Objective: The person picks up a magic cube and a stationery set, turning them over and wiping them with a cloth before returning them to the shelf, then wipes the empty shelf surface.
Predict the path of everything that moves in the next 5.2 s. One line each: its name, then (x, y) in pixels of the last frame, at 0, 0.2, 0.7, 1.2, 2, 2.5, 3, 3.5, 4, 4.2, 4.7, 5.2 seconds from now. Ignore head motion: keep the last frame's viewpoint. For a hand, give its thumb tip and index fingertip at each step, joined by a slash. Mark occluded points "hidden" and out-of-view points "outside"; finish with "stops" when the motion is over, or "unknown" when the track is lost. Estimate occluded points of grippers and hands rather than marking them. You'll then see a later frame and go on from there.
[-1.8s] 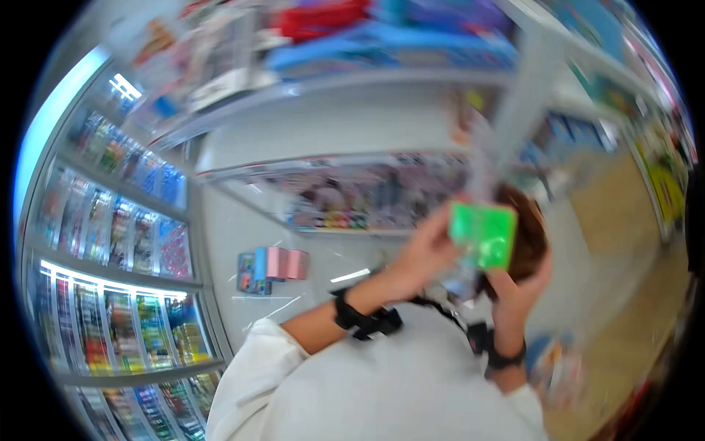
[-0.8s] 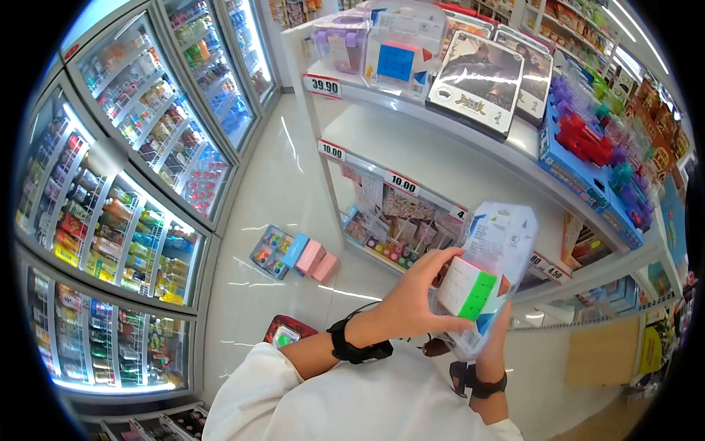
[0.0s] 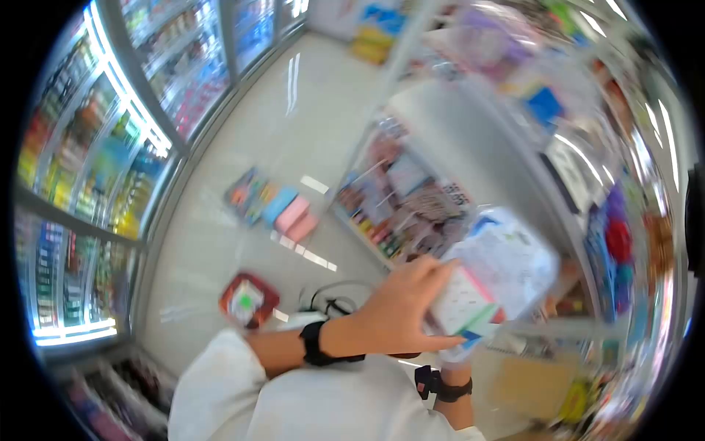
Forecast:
magic cube in clear blister pack: (490, 281) (472, 260) (418, 248) (431, 257) (481, 276) (492, 269) (512, 277) (503, 279) (499, 286) (499, 287) (504, 295) (517, 304)
brown cloth: (433, 278) (421, 257) (398, 249) (405, 281) (416, 348) (425, 342) (441, 325) (446, 340) (428, 348) (426, 351) hidden hidden
left hand: (454, 335)/(457, 260) (437, 324)/(417, 252) (394, 323)/(357, 268) (399, 311)/(375, 258) (427, 258)/(424, 270) (448, 316)/(432, 316) (463, 334)/(473, 301) (457, 320)/(468, 303) (458, 337)/(474, 322) (458, 343)/(476, 329) (457, 350)/(473, 336) (455, 355)/(465, 346)
right hand: (466, 311)/(469, 290) (458, 311)/(468, 291) (446, 306)/(458, 282) (451, 286)/(450, 261) (495, 313)/(467, 285) (502, 314)/(479, 290) (512, 307)/(489, 278) (514, 302)/(496, 280) (498, 310)/(479, 290) (497, 313)/(478, 290) unknown

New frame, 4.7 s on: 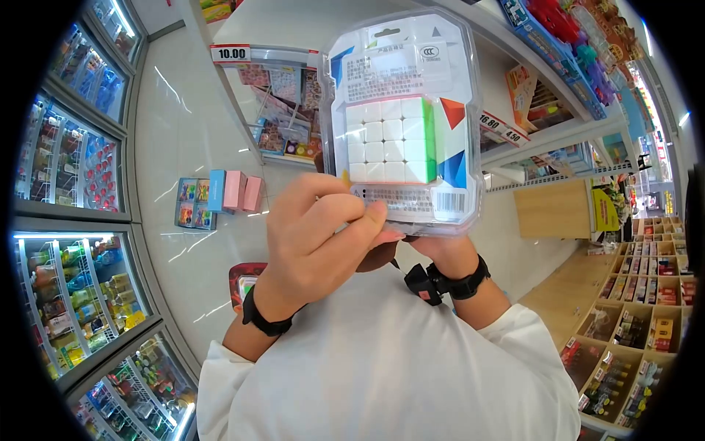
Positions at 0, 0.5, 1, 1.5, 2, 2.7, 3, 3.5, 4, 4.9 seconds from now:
magic cube in clear blister pack: (402, 127) (434, 128) (428, 123) (423, 121) (428, 126) (431, 134) (412, 138) (324, 132) (292, 153) (367, 195)
brown cloth: hidden hidden hidden hidden hidden hidden (461, 158) (415, 189) (423, 190) (404, 288)
left hand: (388, 235)/(386, 209) (395, 242)/(384, 228) (380, 233)/(370, 244) (378, 227)/(371, 237) (385, 237)/(393, 224) (388, 237)/(384, 229) (386, 226)/(353, 125) (340, 201)/(315, 137) (266, 173)/(291, 144) (349, 232)/(361, 193)

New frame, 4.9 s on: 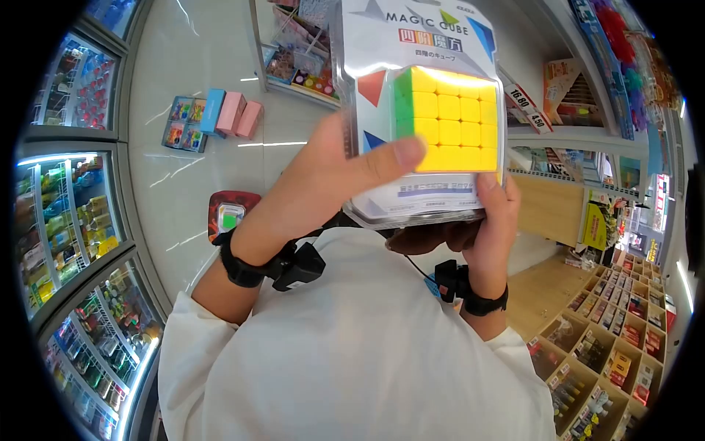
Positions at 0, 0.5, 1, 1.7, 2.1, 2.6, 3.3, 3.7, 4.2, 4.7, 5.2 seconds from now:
magic cube in clear blister pack: (424, 110) (528, 227) (531, 265) (566, 262) (561, 264) (563, 263) (545, 294) (537, 283) (535, 293) (523, 289) (509, 327)
brown cloth: (432, 236) (501, 302) (507, 319) (526, 312) (519, 314) (528, 315) (550, 310) (539, 303) (542, 304) (541, 309) (525, 302)
left hand: (423, 135)/(424, 104) (513, 289)/(502, 262) (516, 315)/(512, 293) (530, 314)/(534, 301) (525, 320)/(528, 305) (522, 307)/(523, 279) (536, 320)/(538, 285) (523, 310)/(517, 269) (518, 317)/(528, 286) (500, 312)/(503, 274) (503, 333)/(533, 323)
right hand: (484, 168)/(462, 157) (542, 264)/(527, 246) (540, 287)/(527, 270) (556, 289)/(549, 273) (549, 293)/(547, 272) (544, 301)/(544, 291) (522, 331)/(552, 309) (514, 325)/(532, 309) (517, 330)/(536, 304) (519, 327)/(537, 308) (511, 324)/(517, 304)

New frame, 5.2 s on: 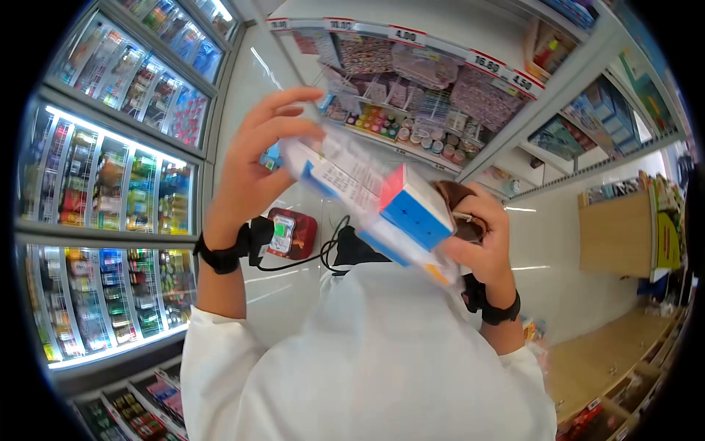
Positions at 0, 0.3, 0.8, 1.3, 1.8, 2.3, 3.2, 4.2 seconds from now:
magic cube in clear blister pack: (380, 201) (349, 194) (240, 225) (267, 235) (277, 236) (281, 238) (287, 237) (247, 187)
brown cloth: (460, 212) (413, 246) (392, 216) (332, 229) (298, 235) (293, 239) (307, 246) (365, 217)
left hand: (311, 155)/(316, 116) (277, 185)/(277, 176) (226, 226)/(222, 226) (254, 246)/(256, 247) (264, 244)/(268, 243) (267, 248)/(271, 250) (271, 252)/(274, 258) (290, 108)/(296, 105)
right hand: (439, 245)/(455, 220) (444, 169)/(412, 186) (412, 174)/(397, 190) (338, 189)/(338, 208) (300, 200)/(303, 219) (293, 206)/(298, 226) (309, 212)/(312, 231) (387, 198)/(378, 198)

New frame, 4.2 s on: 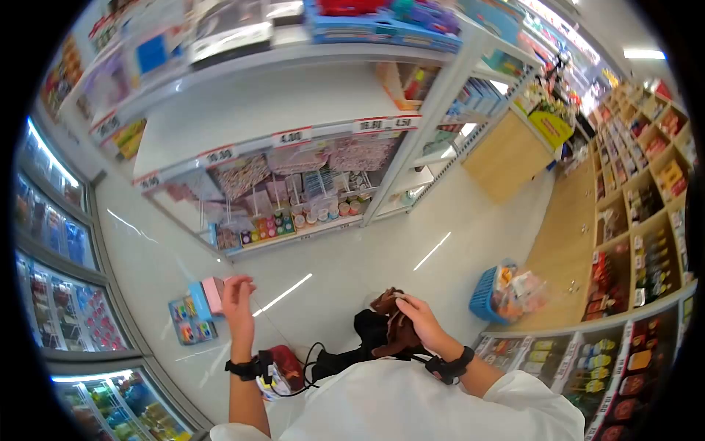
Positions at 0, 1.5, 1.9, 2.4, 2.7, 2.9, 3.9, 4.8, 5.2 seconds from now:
brown cloth: (394, 323) (491, 172) (487, 170) (475, 171) (467, 172) (462, 173) (451, 174) (442, 173) (441, 174)
orange carded stationery set with red pen: hidden (398, 98) (398, 98) (377, 91) (363, 90) (357, 92) (365, 78) (359, 77) (337, 79)
orange cardboard display box: (405, 83) (405, 83) (407, 100) (396, 89) (389, 83) (381, 78) stops
left hand: (243, 281)/(245, 274) (401, 94)/(393, 95) (382, 107)/(378, 106) (362, 102)/(357, 106) (347, 99)/(341, 111) (343, 100)/(331, 107) (351, 71)/(338, 67) (341, 74)/(331, 69) (318, 85)/(313, 86)
right hand: (399, 298)/(387, 302) (496, 164)/(487, 162) (494, 161)/(485, 159) (481, 161)/(472, 160) (474, 162)/(465, 161) (469, 163)/(461, 163) (459, 162)/(449, 162) (449, 161)/(440, 161) (448, 164)/(439, 164)

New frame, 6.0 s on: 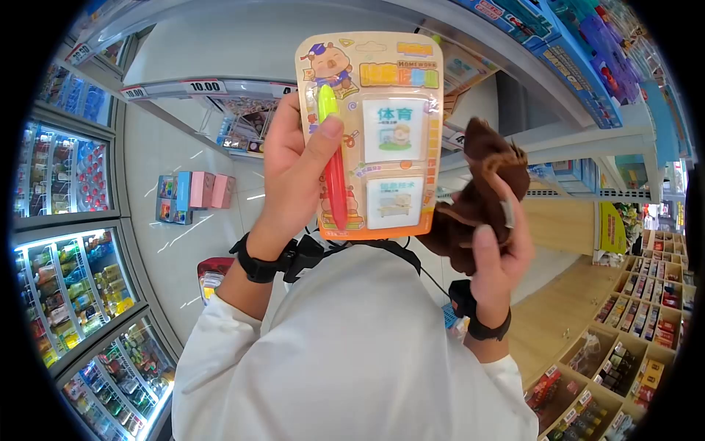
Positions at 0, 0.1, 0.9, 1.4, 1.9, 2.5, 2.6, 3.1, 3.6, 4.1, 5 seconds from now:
brown cloth: (479, 198) (471, 185) (475, 198) (466, 192) (467, 190) (471, 192) (472, 193) (474, 190) (403, 201) (441, 194) (508, 224)
orange carded stationery set with red pen: (371, 135) (381, 136) (401, 147) (399, 145) (401, 142) (403, 146) (402, 147) (404, 150) (383, 119) (369, 132) (455, 163)
left hand: (335, 114)/(335, 95) (341, 115)/(342, 92) (364, 108)/(369, 95) (384, 106)/(381, 93) (343, 102)/(381, 88) (335, 104)/(373, 93) (339, 106)/(374, 94) (347, 110)/(377, 91) (373, 150)/(413, 95) (263, 117)/(363, 79) (357, 133)/(460, 112)
right hand: (463, 219)/(483, 168) (429, 216)/(460, 155) (452, 193)/(476, 141) (434, 192)/(463, 136) (433, 190)/(460, 134) (437, 193)/(466, 138) (437, 193)/(466, 138) (440, 193)/(465, 140) (380, 239)/(385, 191) (422, 230)/(419, 186) (497, 255)/(505, 217)

